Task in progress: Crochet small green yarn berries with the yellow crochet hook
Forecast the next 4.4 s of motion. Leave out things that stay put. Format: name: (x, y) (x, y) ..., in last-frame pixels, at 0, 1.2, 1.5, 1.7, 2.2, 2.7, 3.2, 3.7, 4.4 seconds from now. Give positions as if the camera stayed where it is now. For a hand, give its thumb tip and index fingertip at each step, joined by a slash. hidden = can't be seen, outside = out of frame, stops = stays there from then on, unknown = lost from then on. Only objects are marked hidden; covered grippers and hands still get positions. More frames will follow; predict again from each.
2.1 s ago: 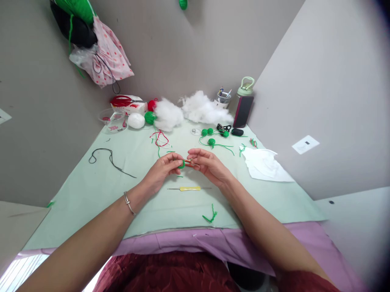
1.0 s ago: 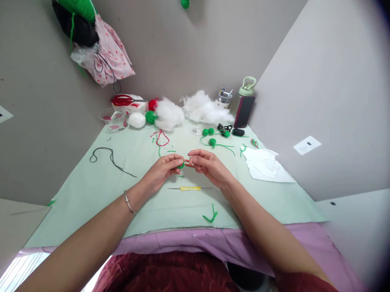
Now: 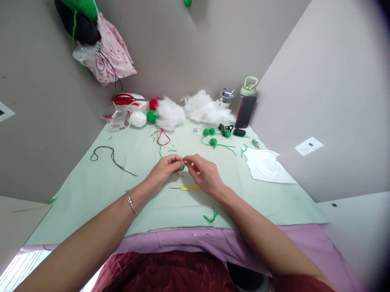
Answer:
orange thread snips: (185, 161) hidden hidden hidden hidden hidden (191, 155) stops
small green crocheted ring: (182, 168) (186, 159) (187, 159) (190, 161) (190, 161) (190, 159) (217, 148) (226, 146) (226, 146)
green working yarn with stitches: (161, 152) (161, 152) (161, 152) (161, 152) (161, 152) (161, 152) (160, 148) (159, 154) (181, 159)
left hand: (187, 163)/(185, 165) (187, 157)/(184, 159) (189, 161)/(186, 162) (190, 164)/(188, 164) (191, 163)/(187, 162) (190, 163)/(186, 157) (180, 151)/(180, 156) (188, 156)/(186, 169) (179, 149)/(182, 151)
right hand: (190, 165)/(182, 163) (185, 159)/(188, 165) (188, 158)/(189, 164) (188, 157)/(189, 163) (190, 155)/(191, 163) (189, 156)/(190, 163) (215, 145)/(213, 144) (188, 168)/(186, 172) (185, 162)/(185, 168)

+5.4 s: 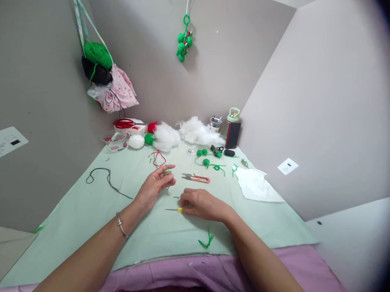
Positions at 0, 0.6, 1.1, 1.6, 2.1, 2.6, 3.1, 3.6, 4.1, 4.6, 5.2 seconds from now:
yellow crochet hook: (185, 210) (195, 183) (201, 174) (200, 173) (200, 173) (193, 178) (196, 176) (199, 180) (211, 187) (216, 199) (215, 224)
green working yarn with stitches: (167, 173) (169, 175) (176, 184) (172, 177) (171, 176) (173, 178) (178, 185) (185, 188) (178, 177) (195, 213) (184, 201)
left hand: (176, 174)/(175, 166) (179, 178)/(175, 164) (186, 189)/(185, 172) (181, 179)/(179, 167) (180, 178)/(179, 167) (183, 183)/(181, 169) (187, 193)/(186, 174) (188, 195)/(191, 179) (188, 180)/(188, 168) (197, 209)/(192, 178) (190, 201)/(179, 174)
right hand: (185, 211)/(183, 212) (187, 185)/(185, 183) (201, 169)/(192, 176) (196, 173)/(191, 174) (197, 172)/(193, 169) (194, 178)/(188, 174) (195, 174)/(190, 179) (195, 170)/(194, 184) (194, 185)/(190, 181) (206, 198)/(199, 215) (194, 211)/(186, 206)

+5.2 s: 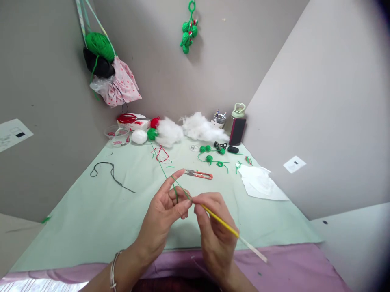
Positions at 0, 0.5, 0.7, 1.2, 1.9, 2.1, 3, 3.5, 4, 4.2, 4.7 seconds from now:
yellow crochet hook: (219, 220) (223, 212) (227, 212) (232, 206) (217, 236) (232, 204) (244, 196) (254, 196) (241, 195) (238, 195) (234, 198)
green working yarn with stitches: (188, 196) (189, 198) (191, 199) (190, 203) (189, 196) (190, 201) (225, 201) (238, 200) (225, 201) (224, 201) (215, 203)
left hand: (193, 197)/(182, 169) (195, 198)/(191, 178) (194, 198)/(192, 178) (193, 200)/(194, 182) (194, 198)/(195, 185) (193, 198)/(191, 179) (184, 199)/(183, 199) (201, 222)/(200, 229) (175, 180)/(174, 184) (172, 165)/(170, 161) (186, 153)/(186, 141)
right hand: (197, 206)/(189, 201) (202, 206)/(195, 203) (206, 205)/(199, 203) (215, 202)/(205, 204) (199, 211)/(192, 203) (211, 202)/(202, 203) (233, 194)/(227, 197) (244, 193)/(240, 195) (232, 194)/(228, 196) (230, 195)/(226, 197) (223, 195)/(217, 198)

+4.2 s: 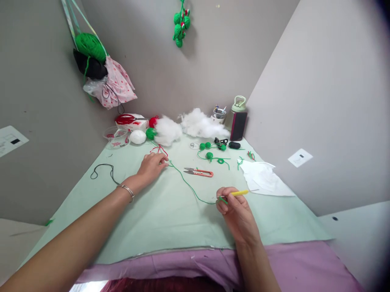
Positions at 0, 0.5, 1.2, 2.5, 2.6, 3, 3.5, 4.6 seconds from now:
yellow crochet hook: (237, 193) (232, 197) (255, 235) (207, 216) (208, 215) (212, 218) (209, 206) (210, 204)
green working yarn with stitches: (222, 200) (212, 202) (179, 266) (174, 207) (175, 207) (174, 204) (176, 204) (176, 207)
left hand: (170, 164)/(169, 160) (182, 151)/(182, 140) unknown
right hand: (228, 193)/(224, 196) (220, 194)/(214, 197) (218, 262)/(208, 288) (185, 209)/(176, 209) (184, 209)/(176, 208) (190, 208)/(178, 205) (189, 203)/(181, 204) (189, 203)/(182, 203)

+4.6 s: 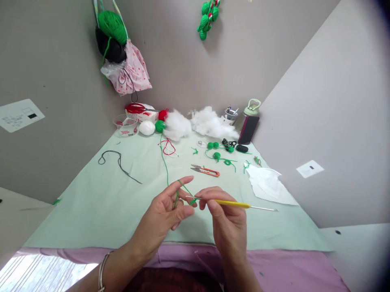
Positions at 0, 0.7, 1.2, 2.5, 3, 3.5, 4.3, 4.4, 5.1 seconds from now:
yellow crochet hook: (230, 203) (209, 236) (229, 203) (226, 206) (218, 225) (230, 193) (240, 213) (232, 234) (235, 210)
green working yarn with stitches: (193, 201) (192, 191) (196, 201) (194, 197) (193, 190) (199, 199) stops
left hand: (197, 202)/(193, 176) (196, 195)/(191, 174) (199, 204)/(195, 179) (198, 197)/(196, 180) (200, 199)/(194, 176) (200, 199)/(200, 181) (199, 201)/(200, 183) (201, 202)/(199, 181) (201, 200)/(202, 186)
right hand: (207, 199)/(201, 199) (201, 202)/(193, 200) (204, 196)/(198, 195) (201, 199)/(194, 196) (202, 200)/(194, 194) (216, 190)/(209, 192) (214, 206)/(204, 205) (207, 213)/(198, 207) (209, 203)/(201, 201)

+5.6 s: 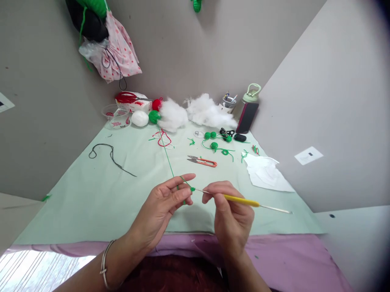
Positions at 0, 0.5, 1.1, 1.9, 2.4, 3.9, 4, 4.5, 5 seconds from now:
yellow crochet hook: (239, 200) (221, 224) (221, 224) (237, 189) (242, 194) (230, 199) (230, 201) (234, 204) (221, 218)
green working yarn with stitches: (192, 190) (194, 189) (194, 186) (198, 201) (198, 200) (192, 193) (192, 193) (188, 190) (189, 190)
left hand: (193, 186)/(196, 175) (198, 192)/(193, 170) (200, 194)/(197, 174) (195, 196)/(199, 181) (193, 198)/(197, 181) (195, 195)/(196, 179) (193, 192)/(195, 179) (188, 186)/(190, 176) (193, 191)/(189, 170)
right hand: (216, 192)/(208, 191) (202, 198)/(194, 195) (200, 197)/(194, 191) (222, 191)/(211, 197) (223, 193)/(212, 196) (207, 192)/(197, 193) (204, 194)/(194, 195) (212, 194)/(203, 192) (198, 197)/(190, 192)

